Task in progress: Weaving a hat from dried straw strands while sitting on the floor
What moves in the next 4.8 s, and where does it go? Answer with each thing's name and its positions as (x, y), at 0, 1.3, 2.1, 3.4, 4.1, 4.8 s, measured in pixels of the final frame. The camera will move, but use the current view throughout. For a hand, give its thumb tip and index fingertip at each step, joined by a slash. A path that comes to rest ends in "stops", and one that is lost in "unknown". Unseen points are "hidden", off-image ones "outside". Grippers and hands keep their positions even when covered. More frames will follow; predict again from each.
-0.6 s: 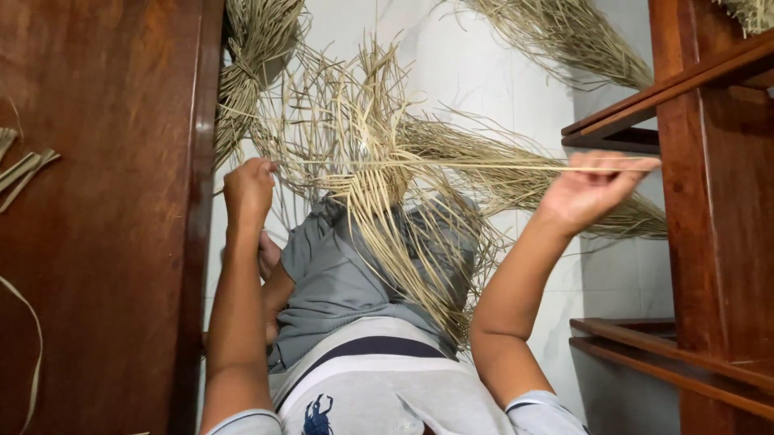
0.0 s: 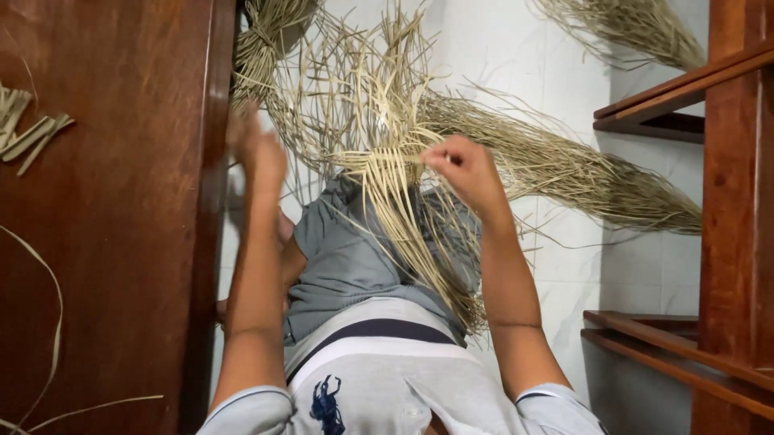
partly woven straw hat: (392, 160) (392, 185) (394, 186) (398, 191) stops
left hand: (264, 136)/(255, 106) (381, 199)/(380, 198) (382, 194)/(384, 193) (383, 193)/(393, 190) (388, 204)/(390, 199) (388, 201)/(393, 198)
right hand: (423, 164)/(423, 158) (415, 213)/(422, 196) (388, 183)/(394, 182) (395, 190)/(402, 188) (393, 171)/(402, 167) (403, 205)/(398, 204)

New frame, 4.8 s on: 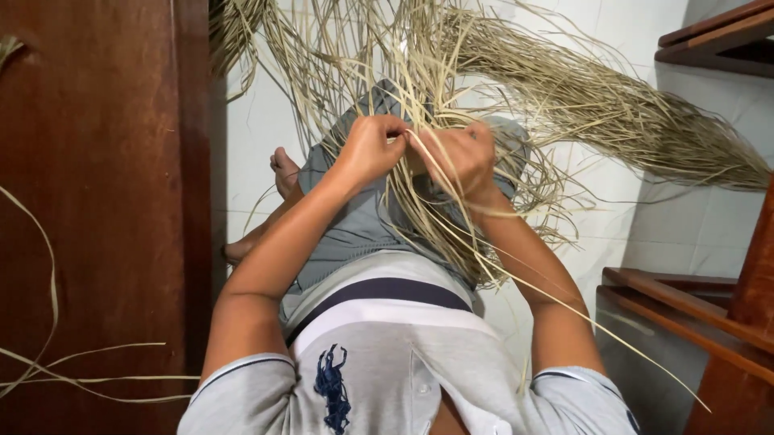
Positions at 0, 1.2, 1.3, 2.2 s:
left hand: (404, 137)/(410, 134) (408, 140)/(410, 138) (409, 140)/(412, 134) (413, 151)/(412, 149)
right hand: (422, 143)/(416, 142) (423, 113)/(429, 101) (426, 129)/(427, 121) (446, 114)/(455, 117)

